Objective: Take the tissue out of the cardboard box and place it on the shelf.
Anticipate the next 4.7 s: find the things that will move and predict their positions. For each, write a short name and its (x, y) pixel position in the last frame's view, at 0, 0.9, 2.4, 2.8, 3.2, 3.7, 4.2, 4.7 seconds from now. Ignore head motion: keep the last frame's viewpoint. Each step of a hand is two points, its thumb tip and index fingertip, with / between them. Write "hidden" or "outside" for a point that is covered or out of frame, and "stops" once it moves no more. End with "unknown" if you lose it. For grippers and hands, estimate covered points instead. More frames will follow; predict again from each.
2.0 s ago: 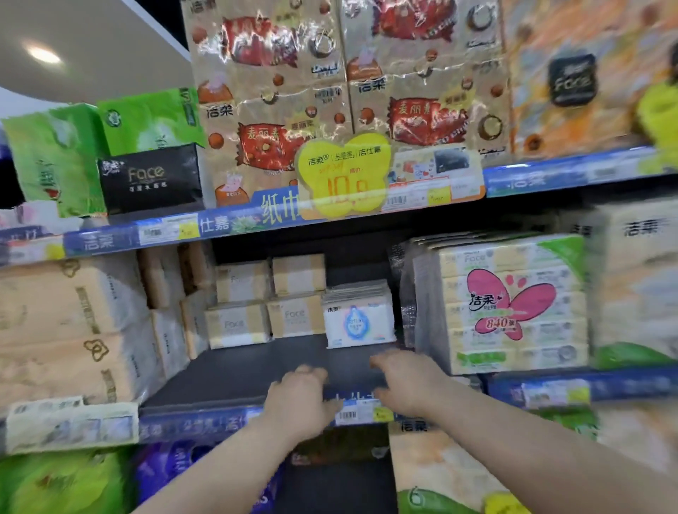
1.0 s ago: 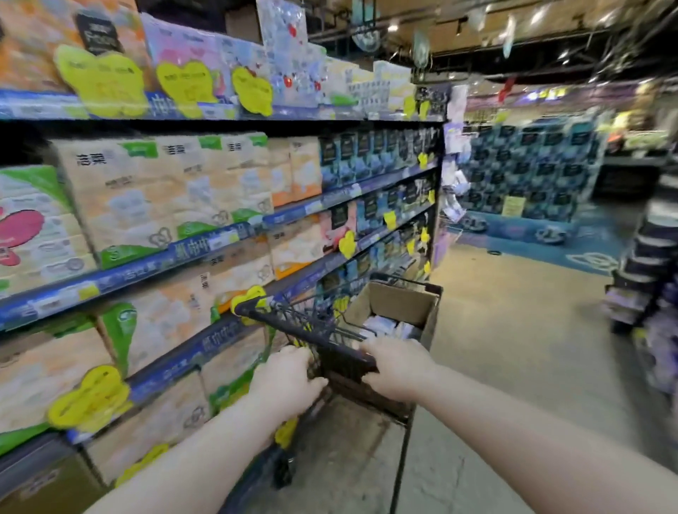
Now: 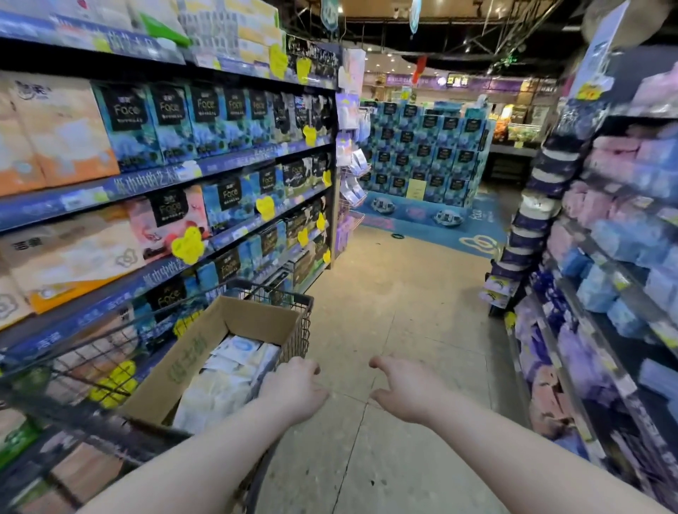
white tissue pack with blue droplet: hidden hidden (270, 362) (270, 370) (259, 352) (263, 356) (259, 348) (229, 304)
white tissue pack with blue droplet: (237, 349) (237, 349) (237, 349) (237, 349) (237, 349) (238, 346) (222, 346) (171, 309)
left hand: (328, 385)/(316, 370) (308, 310)/(295, 313) (232, 358)/(227, 366) (229, 363)/(226, 370) (222, 352)/(221, 359) (230, 351)/(229, 354) (211, 349)/(208, 354) (159, 318)/(152, 321)
right hand: (371, 387)/(368, 357) (353, 284)/(343, 279) (266, 357)/(270, 355) (271, 357)/(268, 357) (261, 342)/(259, 343) (263, 344)/(263, 350) (258, 337)/(256, 343) (224, 290)/(223, 300)

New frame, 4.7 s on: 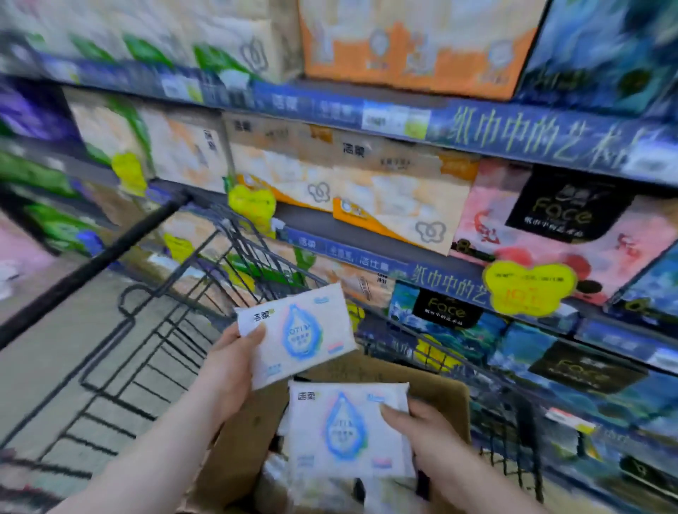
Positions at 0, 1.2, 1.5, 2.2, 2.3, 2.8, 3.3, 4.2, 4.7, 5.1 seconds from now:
white tissue pack with blue droplet: (347, 429) hidden hidden outside outside outside outside outside outside outside
white tissue pack with blue droplet: (298, 334) hidden hidden outside outside outside outside outside outside outside
right hand: (367, 407)/(370, 408) outside outside outside outside outside outside outside outside outside

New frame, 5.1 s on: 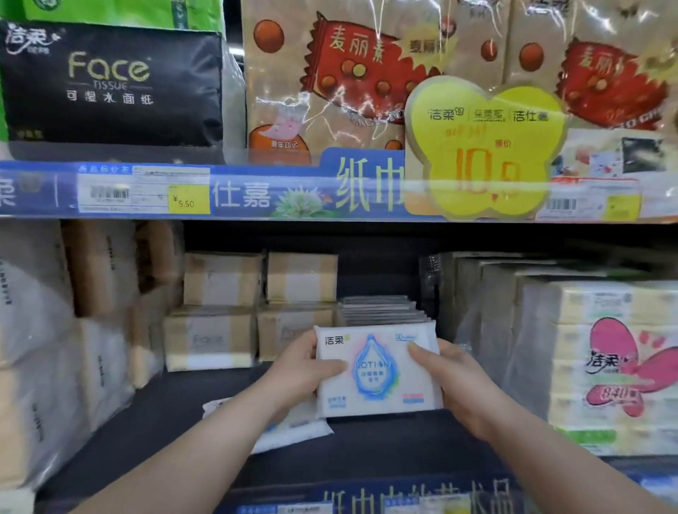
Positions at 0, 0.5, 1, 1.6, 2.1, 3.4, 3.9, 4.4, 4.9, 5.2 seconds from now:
white tissue pack with blue droplet: (377, 370) (399, 361) (394, 361) (396, 360) (399, 360) hidden hidden hidden hidden hidden
white tissue pack with blue droplet: (278, 428) (278, 428) (278, 428) (278, 428) (268, 419) (400, 365) (394, 364) (396, 362) (401, 367) (401, 367)
left hand: (341, 366)/(343, 345) (369, 356)/(356, 341) (354, 367)/(345, 352) (349, 355)/(326, 333) (259, 374)/(231, 368) (365, 358)/(348, 342) (359, 365)/(345, 349) (361, 369)/(327, 338) (412, 438)/(381, 401) outside
right hand: (406, 347)/(395, 344) (428, 371)/(426, 350) (418, 368)/(426, 352) (408, 353)/(435, 308) (319, 379)/(321, 365) (429, 369)/(441, 349) (421, 367)/(435, 347) (414, 376)/(417, 317) (440, 457)/(425, 411) outside

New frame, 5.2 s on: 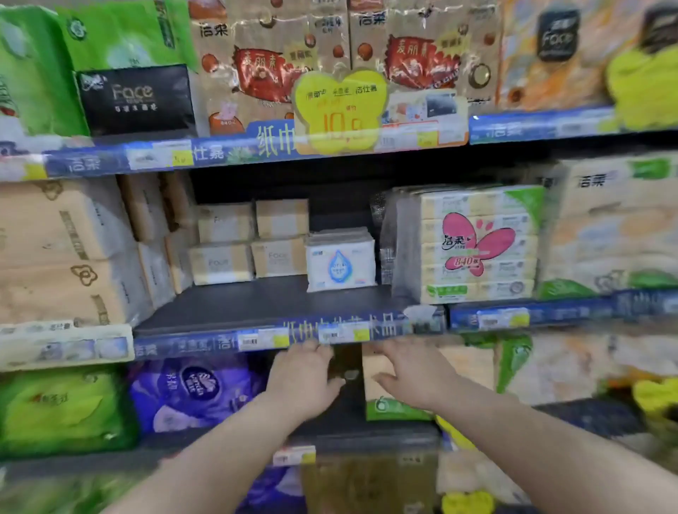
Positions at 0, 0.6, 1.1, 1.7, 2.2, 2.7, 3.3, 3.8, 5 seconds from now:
left hand: (345, 373)/(333, 349) outside unknown
right hand: (371, 372)/(371, 348) outside unknown

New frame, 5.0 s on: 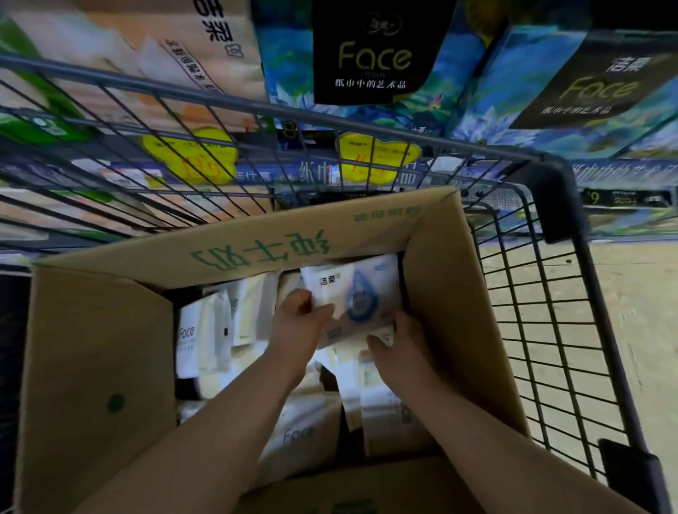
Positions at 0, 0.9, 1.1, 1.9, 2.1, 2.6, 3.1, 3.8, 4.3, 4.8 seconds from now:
white tissue pack with blue droplet: (353, 297) (240, 334) (235, 335) (189, 343) (124, 354) hidden hidden hidden hidden hidden
white tissue pack with blue droplet: hidden (356, 291) (338, 298) (315, 310) (296, 298) hidden hidden hidden hidden hidden
left hand: (330, 310)/(323, 312) (195, 348)/(209, 337) (187, 348)/(202, 335) (111, 375)/(137, 351) (3, 413)/(31, 377) unknown
right hand: (368, 334)/(386, 304) (352, 295)/(382, 280) (341, 312)/(380, 281) (345, 306)/(352, 288) (332, 293)/(345, 265) unknown

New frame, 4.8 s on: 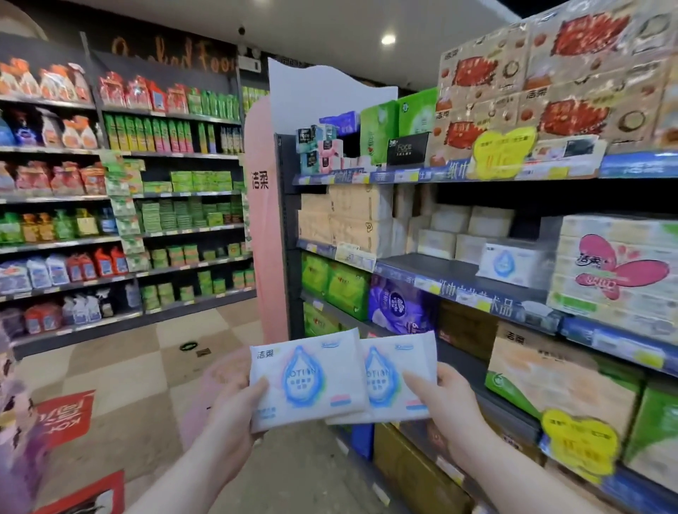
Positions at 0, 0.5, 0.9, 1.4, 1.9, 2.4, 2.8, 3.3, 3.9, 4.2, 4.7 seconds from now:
white tissue pack with blue droplet: (307, 379) (350, 311) (395, 275) (428, 257) (438, 269) (433, 269) (433, 269) (433, 269) (439, 271) (437, 270) (464, 260)
white tissue pack with blue droplet: (386, 378) (361, 285) (418, 250) (466, 231) (455, 228) (461, 231) (474, 239) (478, 240) (466, 231) stops
left hand: (269, 380)/(278, 373) (325, 308)/(330, 306) (375, 273)/(381, 271) (410, 251)/(412, 249) (424, 258)/(420, 255) (473, 256)/(475, 250) (481, 262)/(482, 255) (483, 262)/(484, 254) (438, 256)/(431, 253) (425, 261)/(416, 266) (449, 252)/(450, 246)
right hand: (407, 370)/(409, 365) (415, 313)/(419, 310) (453, 278)/(458, 277) (502, 259)/(508, 258) (499, 255)/(505, 251) (507, 266)/(515, 260) (514, 278)/(536, 268) (520, 275)/(545, 267) (474, 261)/(482, 258) (453, 267)/(464, 278) (486, 265)/(487, 259)

